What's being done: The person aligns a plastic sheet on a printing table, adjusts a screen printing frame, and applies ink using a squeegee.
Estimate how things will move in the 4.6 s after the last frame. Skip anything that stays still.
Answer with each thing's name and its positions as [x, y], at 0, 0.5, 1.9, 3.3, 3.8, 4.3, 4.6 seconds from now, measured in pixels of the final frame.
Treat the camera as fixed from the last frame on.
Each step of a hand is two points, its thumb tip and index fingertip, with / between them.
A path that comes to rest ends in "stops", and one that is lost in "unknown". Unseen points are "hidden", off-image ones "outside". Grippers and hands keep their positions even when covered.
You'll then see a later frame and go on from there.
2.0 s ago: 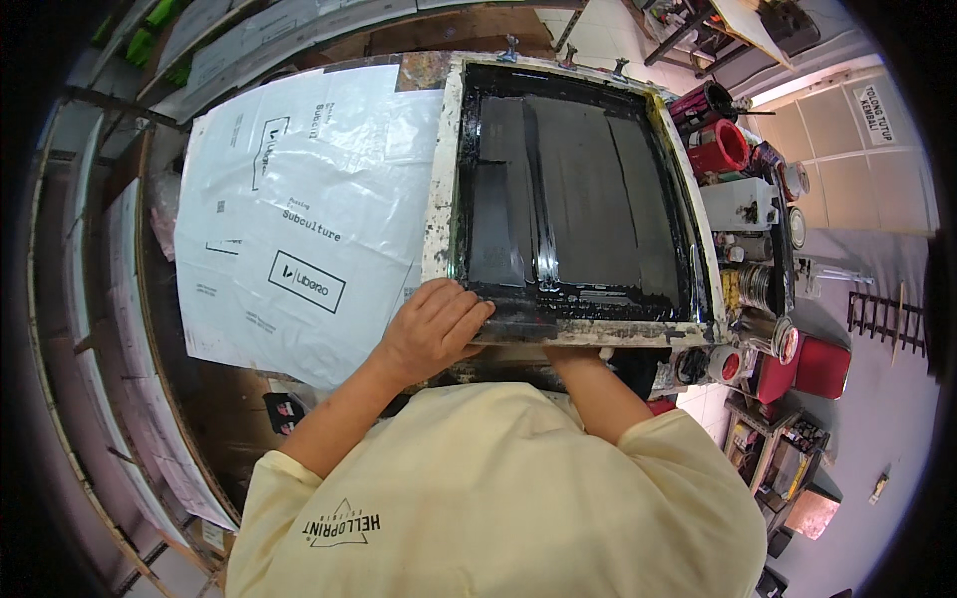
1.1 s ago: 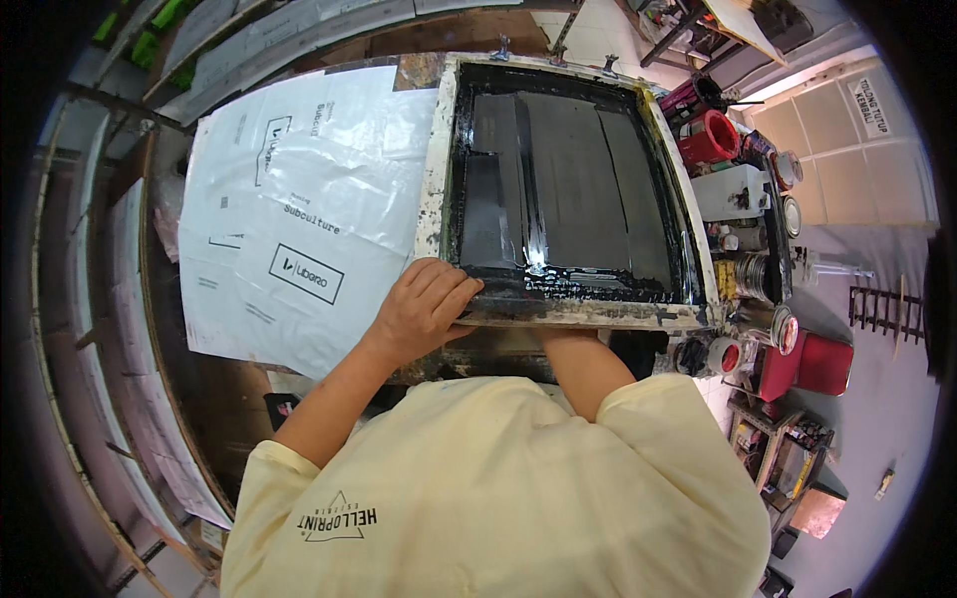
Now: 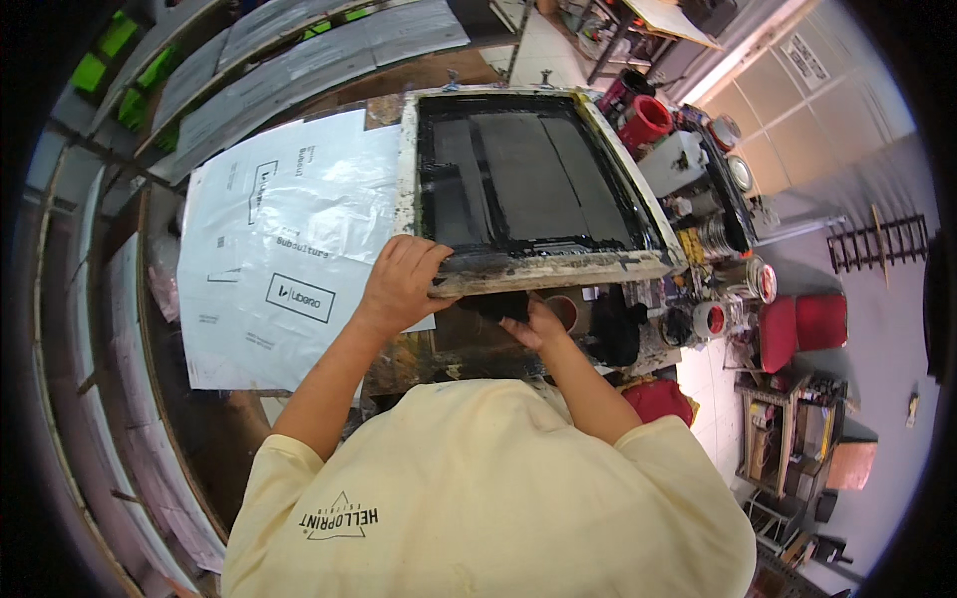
wooden screen printing frame: [526, 182] [547, 187] [549, 177] [497, 126] [472, 126] stops
ink-stained squeegee: [473, 265] [473, 265] [473, 265] [417, 109] [411, 95] [412, 87] [404, 86]
white printed plastic sheet: [299, 266] [299, 266] [299, 266] [303, 273] [419, 236] [453, 228] [455, 221]
black rag: [498, 306] [614, 332] stops
small red ink cup: [559, 312] [559, 312] [674, 291] hidden [628, 288] stops
left hand: [450, 293]/[447, 252] [442, 282]/[434, 236] [437, 279]/[428, 226] [383, 222]/[372, 213] [558, 246]/[552, 228] [558, 264]/[555, 234] [576, 259]/[568, 233]
right hand: [508, 297]/[500, 283] [605, 357]/[629, 339] [666, 286]/[685, 273] [406, 118]/[434, 95] [406, 99]/[430, 73] [404, 81]/[439, 71] [400, 82]/[438, 73]

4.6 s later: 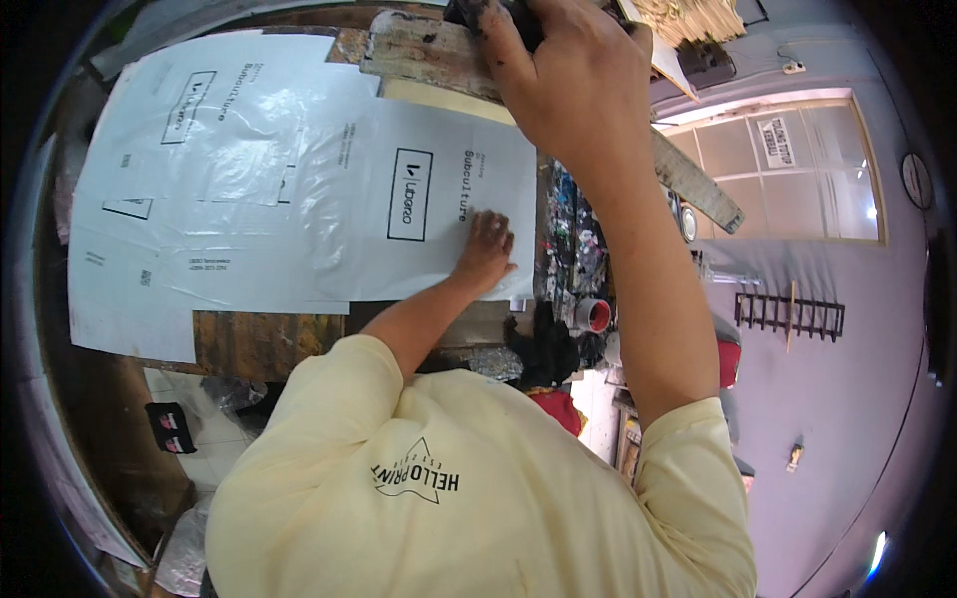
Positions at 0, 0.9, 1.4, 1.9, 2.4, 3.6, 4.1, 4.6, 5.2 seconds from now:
wooden screen printing frame: [546, 102] [581, 116] [577, 106] [543, 74] [548, 86] [541, 90] [536, 89] [536, 96] [564, 116]
ink-stained squeegee: [508, 18] [502, 25] [519, 20] [534, 3] [546, 20] [551, 25] [548, 18] [531, 15] hidden
white printed plastic sheet: [407, 194] [415, 196] [424, 185] [468, 190] [461, 197] stops
left hand: [513, 267]/[511, 238] [344, 166]/[325, 156] [336, 166]/[330, 160] [403, 168]/[389, 155] [395, 174]/[381, 161] [501, 289]/[514, 260] [508, 289]/[520, 258] [475, 338]/[473, 284] [467, 346]/[467, 287]
right hand: [496, 10]/[536, 27] [480, 15]/[522, 18] [495, 10]/outside outside/[550, 15] outside/[545, 12] outside/[551, 19] outside/[549, 17] [508, 4]/[542, 24] [502, 3]/[538, 19]

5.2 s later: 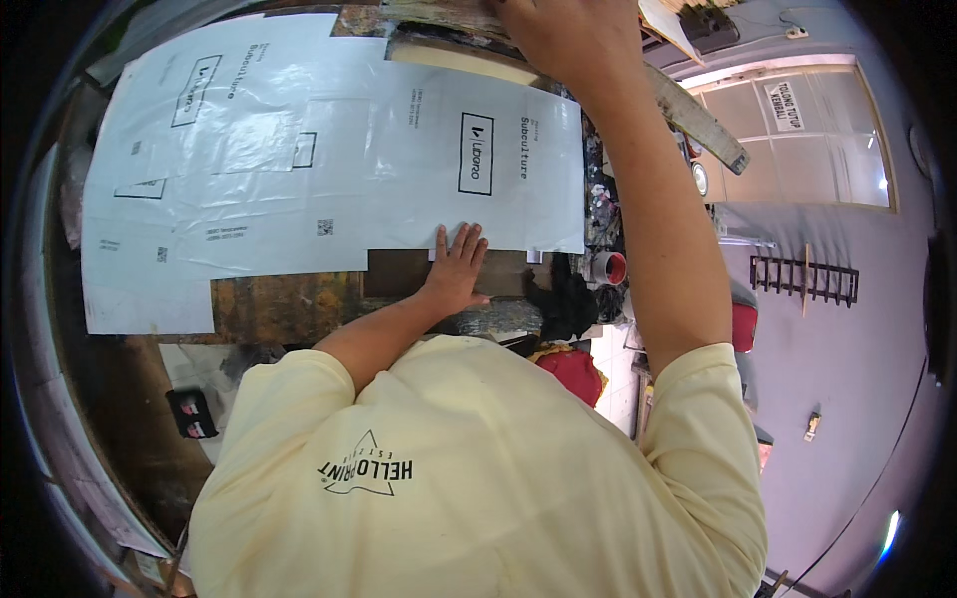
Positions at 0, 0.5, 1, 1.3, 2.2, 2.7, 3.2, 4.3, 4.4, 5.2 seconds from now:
wooden screen printing frame: [561, 52] [540, 38] [560, 69] [529, 113] [461, 151] [457, 154] [464, 155] stops
ink-stained squeegee: hidden hidden outside [460, 104] [461, 53] [435, 39] [426, 37] [428, 171] [427, 176] [443, 199]
white printed plastic sheet: [473, 157] [470, 155] [459, 235] stops
left hand: [485, 300]/[483, 241] [509, 298]/[523, 239] [491, 219]/[478, 177] [319, 134]/[399, 128] [363, 268]/[340, 257] [387, 293]/[341, 261] [385, 285]/[343, 256] stops
right hand: outside outside outside [440, 123]/[463, 83] [471, 64]/[455, 42] [437, 48]/[439, 35] [435, 44]/[425, 26] [452, 167]/[421, 163] [452, 172]/[422, 168] [465, 200]/[442, 199]

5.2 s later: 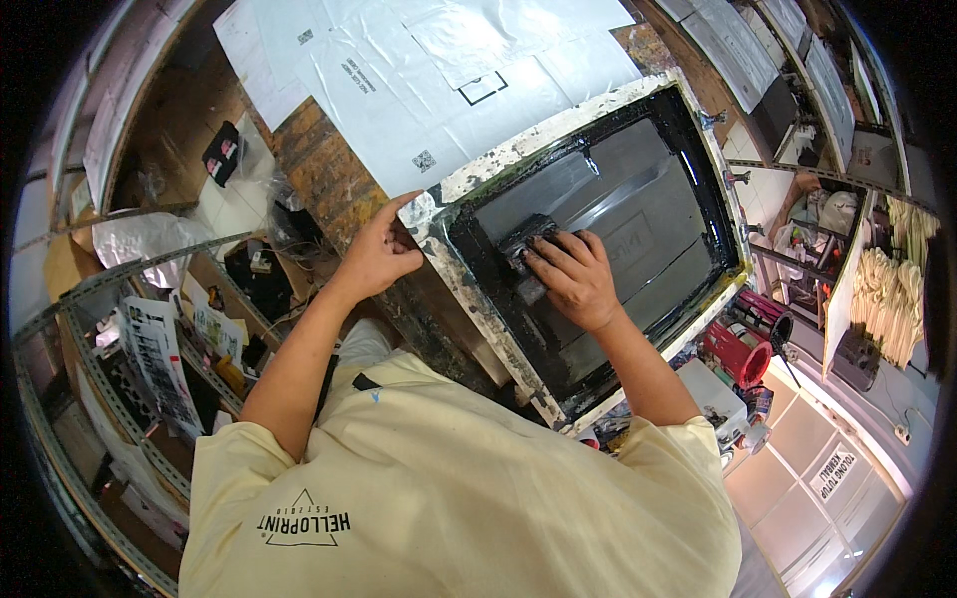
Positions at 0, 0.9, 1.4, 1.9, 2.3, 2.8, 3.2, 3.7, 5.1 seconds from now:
wooden screen printing frame: [586, 247] [589, 244] [588, 238] [582, 232] [590, 235] [606, 258] [642, 283] [705, 297] [594, 239]
ink-stained squeegee: [531, 254] [533, 261] [522, 253] [516, 252] [525, 250] [502, 291] [601, 302] [762, 273] [622, 271]
left hand: [416, 255]/[418, 195] [411, 249]/[417, 196] [408, 246]/[419, 198] [410, 248]/[424, 202] [413, 247]/[425, 198] [415, 238]/[423, 186] [459, 218]/[478, 140] [585, 159]/[599, 64] [422, 263]/[436, 176]
right hand: [546, 275]/[529, 253] [550, 278]/[535, 257] [534, 277]/[516, 256] [525, 267]/[506, 246] [536, 270]/[516, 233] [502, 328]/[520, 288] [570, 297]/[612, 297] [760, 246]/[775, 294] [617, 301]/[630, 260]

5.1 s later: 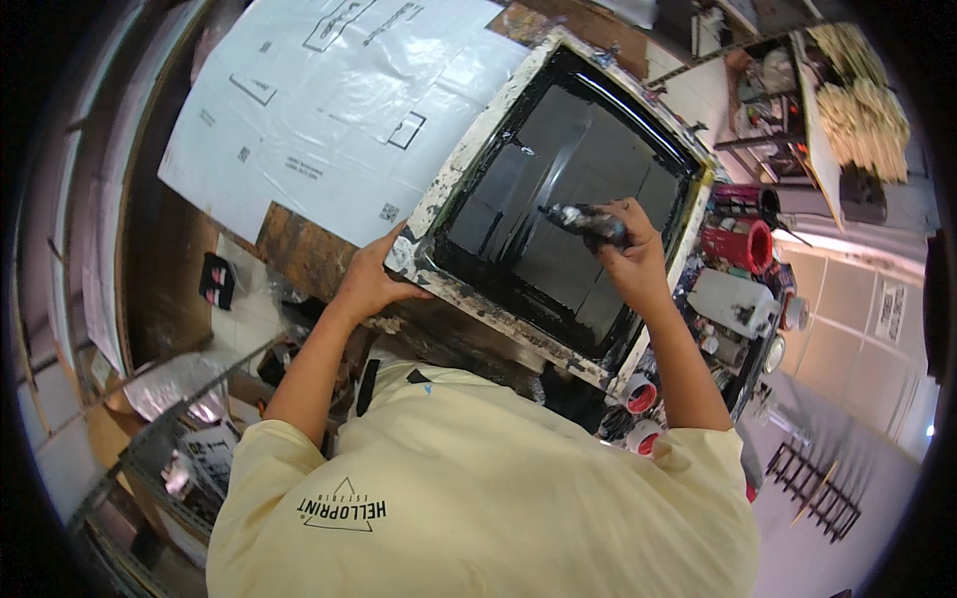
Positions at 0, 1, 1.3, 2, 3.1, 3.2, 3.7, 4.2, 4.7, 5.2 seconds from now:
wooden screen printing frame: [556, 209] [608, 221] [628, 234] [567, 207] [550, 204] [549, 205] [555, 205] [585, 223] [649, 202] [653, 172]
ink-stained squeegee: [586, 224] [671, 240] [675, 216] [577, 242] [514, 246] [509, 244] [506, 299] [575, 262] [693, 168] [718, 144]
left hand: [425, 296]/[404, 220] [504, 196]/[471, 109] [445, 193]/[405, 114] [433, 286]/[411, 209] [421, 292]/[416, 224] [421, 293]/[416, 224] [423, 292]/[412, 223] [459, 257]/[431, 168] [406, 149]/[401, 116] [455, 184]/[448, 162]
right hand: [595, 251]/[588, 212] [661, 264]/[697, 222] [667, 255]/[702, 213] [596, 272]/[590, 225] [524, 268]/[496, 256] [517, 266]/[491, 253] [521, 318]/[506, 285] [546, 280]/[586, 252] [674, 152]/[716, 157] [693, 129]/[744, 122]

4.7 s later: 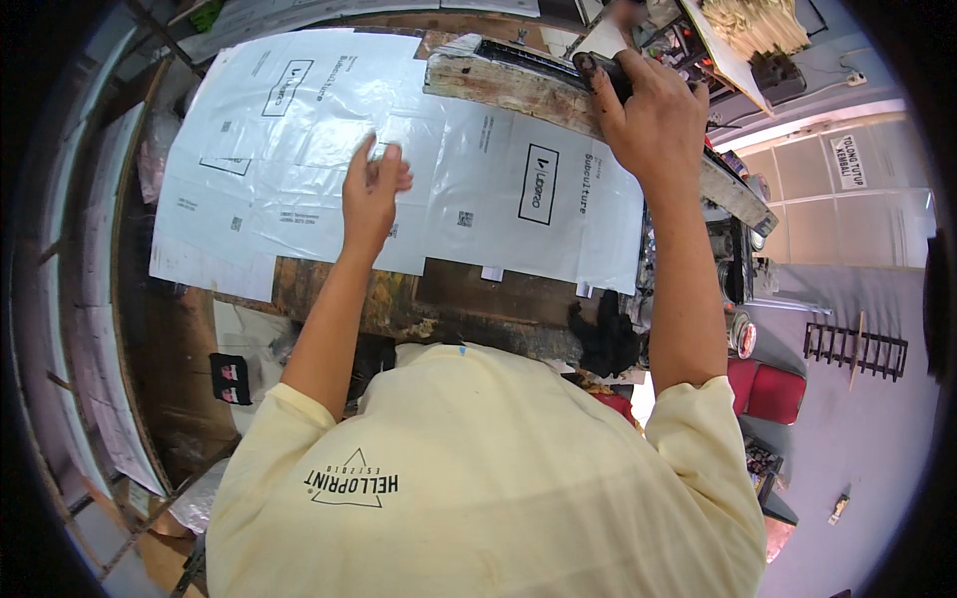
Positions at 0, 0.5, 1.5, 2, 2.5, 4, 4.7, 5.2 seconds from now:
wooden screen printing frame: [591, 112] [584, 92] [589, 78] [586, 87] [588, 85] [565, 70] [576, 112] [552, 169]
ink-stained squeegee: [607, 78] [615, 57] [618, 45] [614, 57] [626, 55] [661, 67] [618, 100] [535, 252]
white printed plastic sheet: [535, 187] [535, 187] [533, 178] [533, 181] [491, 172] [258, 201] stops
left hand: [397, 154]/[378, 137] [432, 192]/[418, 177] [434, 176]/[429, 170] [452, 164]/[441, 159] [408, 141]/[410, 129] [216, 295]/[194, 292] [451, 217]/[465, 192] [401, 223]/[440, 229]
right hand: [591, 71]/[619, 66] [595, 53]/[626, 37] [604, 41]/[630, 32] [596, 53]/[626, 45] [619, 46]/[639, 31] [651, 50]/[655, 44] [599, 97]/[625, 83] [528, 257]/[528, 229]

